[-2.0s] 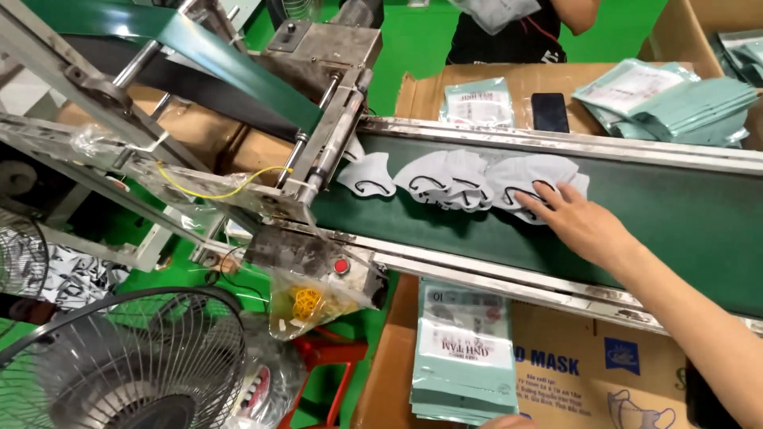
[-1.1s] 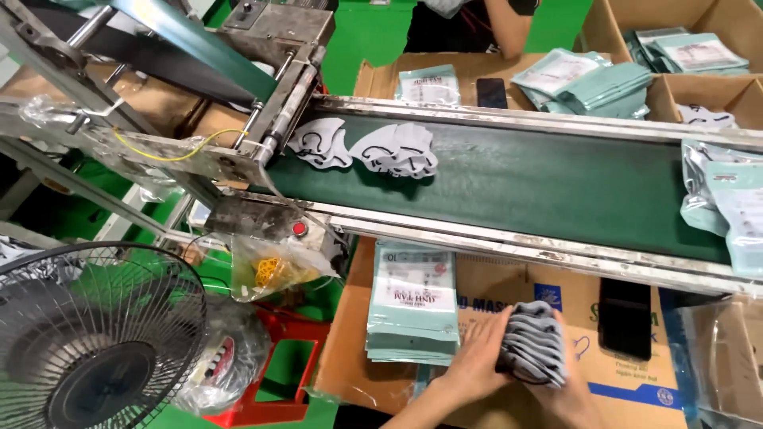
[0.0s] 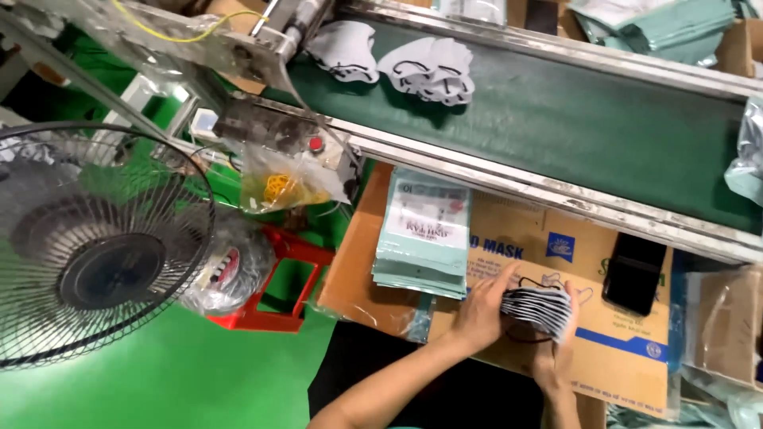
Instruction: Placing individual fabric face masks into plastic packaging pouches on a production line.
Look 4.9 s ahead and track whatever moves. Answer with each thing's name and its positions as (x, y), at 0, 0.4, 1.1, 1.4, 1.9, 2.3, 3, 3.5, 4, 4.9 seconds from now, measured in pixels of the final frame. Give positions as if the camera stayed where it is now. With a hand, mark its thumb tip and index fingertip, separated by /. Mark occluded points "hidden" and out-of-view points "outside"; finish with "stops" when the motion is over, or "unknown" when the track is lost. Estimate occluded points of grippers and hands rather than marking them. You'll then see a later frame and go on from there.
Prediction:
stack of grey face masks: (536, 310) (548, 294) (439, 274) (421, 286) (447, 265) (434, 258) (454, 213) (477, 245) (467, 301) (461, 303)
mint-green plastic pouch: (426, 224) (426, 224) (419, 209) (406, 218) (432, 214) (432, 206) (448, 210) (490, 249) (472, 292) (466, 296)
left hand: (509, 308)/(517, 259) (460, 285)/(468, 262) (415, 259)/(416, 248) (411, 254)/(412, 251) (432, 252)/(434, 244) (413, 261)/(405, 239) (469, 298)/(471, 281) (477, 344)/(484, 330) (433, 284)/(436, 271) (448, 286)/(450, 279)
right hand: (535, 317)/(565, 284) (560, 304)/(574, 291) (467, 275)/(472, 248) (441, 283)/(443, 273) (456, 267)/(466, 252) (458, 265)/(475, 241) (488, 278)/(487, 265) (507, 285)/(519, 267) (528, 291)/(540, 277) (480, 287)/(482, 285)

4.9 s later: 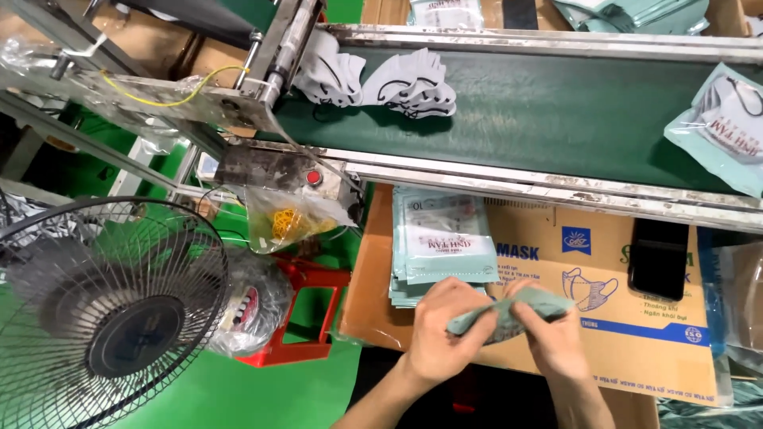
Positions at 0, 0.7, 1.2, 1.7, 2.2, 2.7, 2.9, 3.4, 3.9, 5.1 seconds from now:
stack of grey face masks: (503, 324) (754, 118) stops
mint-green plastic pouch: (507, 317) (746, 116) stops
stack of grey face masks: (410, 83) (528, 179) (572, 298) (578, 303) (582, 309) (504, 294) (500, 289) (501, 274) (497, 245) (525, 346)
mint-green plastic pouch: (445, 236) (445, 236) (445, 236) (445, 236) (465, 262) (458, 250) (462, 243) (493, 224) (493, 242) (529, 335)
left hand: (490, 315)/(491, 308) (532, 204)/(542, 198) (552, 327)/(545, 249) (564, 318)/(564, 272) (482, 296)/(483, 291) (476, 287)/(481, 279) (476, 278)/(479, 269) (469, 280)/(454, 256) (500, 293)/(497, 278) (485, 312)/(485, 306)
right hand: (520, 308)/(522, 306) (581, 263)/(620, 214) (548, 320)/(607, 259) (581, 323)/(603, 289) (603, 306)/(593, 297) (524, 287)/(532, 269) (514, 292)/(515, 283) (523, 278)/(532, 270) (522, 294)/(518, 285) (587, 298)/(586, 302)

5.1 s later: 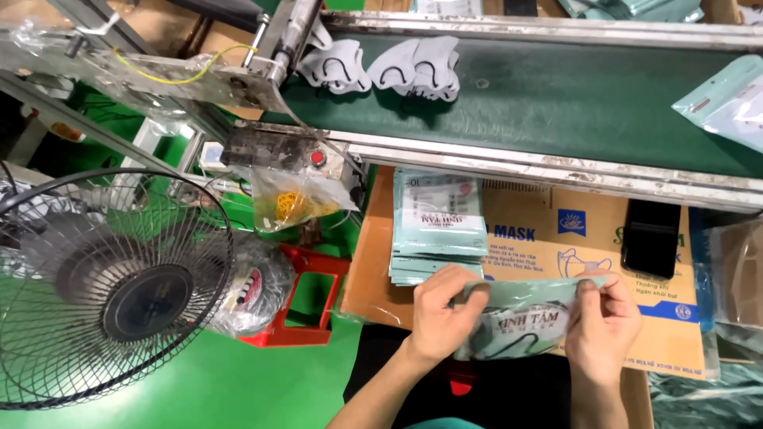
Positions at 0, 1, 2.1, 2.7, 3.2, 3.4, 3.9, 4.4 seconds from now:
stack of grey face masks: (520, 328) (728, 75) stops
mint-green plastic pouch: (525, 317) (719, 81) stops
stack of grey face masks: (416, 68) (402, 55) (547, 297) (586, 281) (594, 270) (536, 248) (477, 254) (488, 265)
mint-green plastic pouch: (440, 214) (440, 214) (440, 214) (440, 214) (438, 199) (431, 197) (436, 192) (451, 204)
left hand: (481, 288)/(481, 282) (409, 77)/(413, 69) (484, 282)/(486, 248) (532, 300)/(538, 239) (450, 247)/(455, 235) (428, 234)/(434, 226) (437, 227)/(442, 211) (442, 234)/(438, 232)
right hand: (584, 282)/(583, 285) (549, 241)/(550, 221) (527, 320)/(604, 265) (524, 303)/(602, 246) (603, 275)/(588, 277) (555, 255)/(554, 247) (473, 239)/(474, 224) (464, 256)/(472, 249)

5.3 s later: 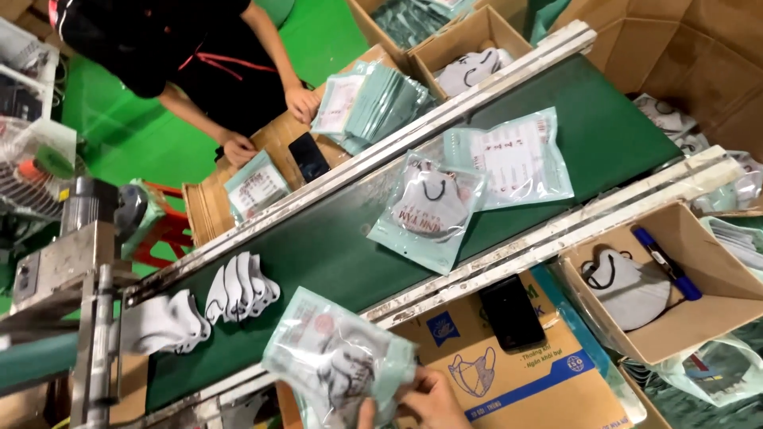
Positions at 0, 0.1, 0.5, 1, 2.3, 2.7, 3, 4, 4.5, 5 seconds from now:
stack of grey face masks: (340, 367) (356, 363) outside outside hidden hidden hidden hidden hidden hidden
mint-green plastic pouch: (337, 355) (356, 356) (399, 425) outside hidden hidden hidden hidden hidden hidden
stack of grey face masks: (242, 288) (242, 288) (242, 288) (242, 288) (265, 288) (319, 276) outside (456, 399) (396, 425) (382, 402)
mint-green plastic pouch: hidden hidden (335, 400) (335, 400) (335, 400) (335, 400) (335, 400) (335, 400) (361, 376) (362, 351)
right hand: (393, 400)/(386, 387) (400, 386)/(395, 371) outside/(421, 412) outside/(470, 424) (540, 357)/(549, 330) (459, 398)/(449, 371) (456, 419)/(442, 388) (492, 385)/(494, 355) (431, 396)/(438, 371) (426, 395)/(426, 379)

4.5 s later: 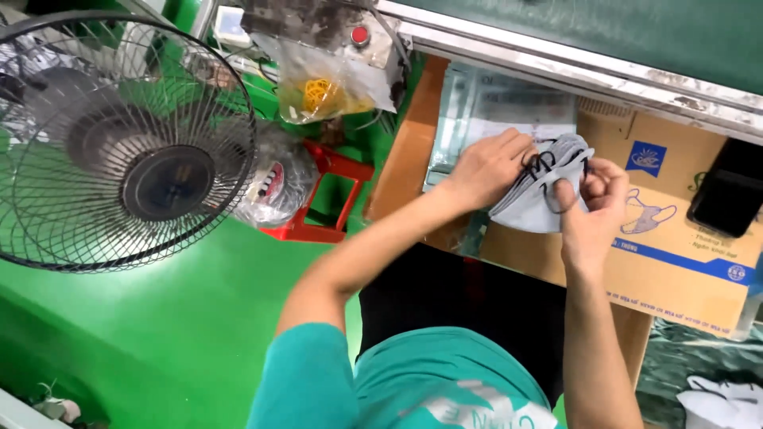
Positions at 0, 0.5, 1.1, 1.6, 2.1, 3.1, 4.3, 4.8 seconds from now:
stack of grey face masks: (542, 185) (550, 155) (526, 113) (565, 241) (553, 216) (548, 264) hidden hidden
mint-green plastic pouch: (507, 122) (567, 85) (522, 104) (573, 238) (584, 211) (564, 256) hidden hidden
left hand: (520, 168)/(528, 158) (528, 198)/(539, 188) (530, 185)/(521, 166) (543, 223)/(559, 196) (490, 172)/(496, 178) (535, 242)/(543, 240) unknown
right hand: (558, 181)/(580, 162) (562, 176)/(576, 162) (546, 184)/(544, 176) (557, 255)/(573, 238) (698, 244)/(746, 234) (649, 264)/(661, 270) (546, 331)/(597, 327) unknown

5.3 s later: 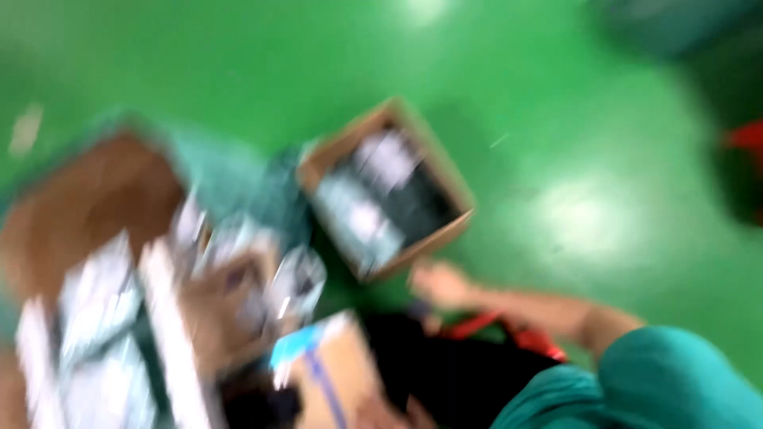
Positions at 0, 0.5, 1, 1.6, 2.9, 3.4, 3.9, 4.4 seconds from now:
small bunch of loose grey masks: hidden (416, 131) (438, 174) (330, 383) outside (267, 406) outside outside
left hand: (409, 400)/(372, 393) (398, 378)/(374, 384) (405, 372)/(381, 369) outside outside (274, 425)/outside outside outside
right hand: (426, 306)/(420, 288) (421, 140)/(427, 116) (445, 167)/(447, 164) (320, 379)/(333, 371) (5, 380)/(12, 380) (1, 406)/(3, 400) outside outside

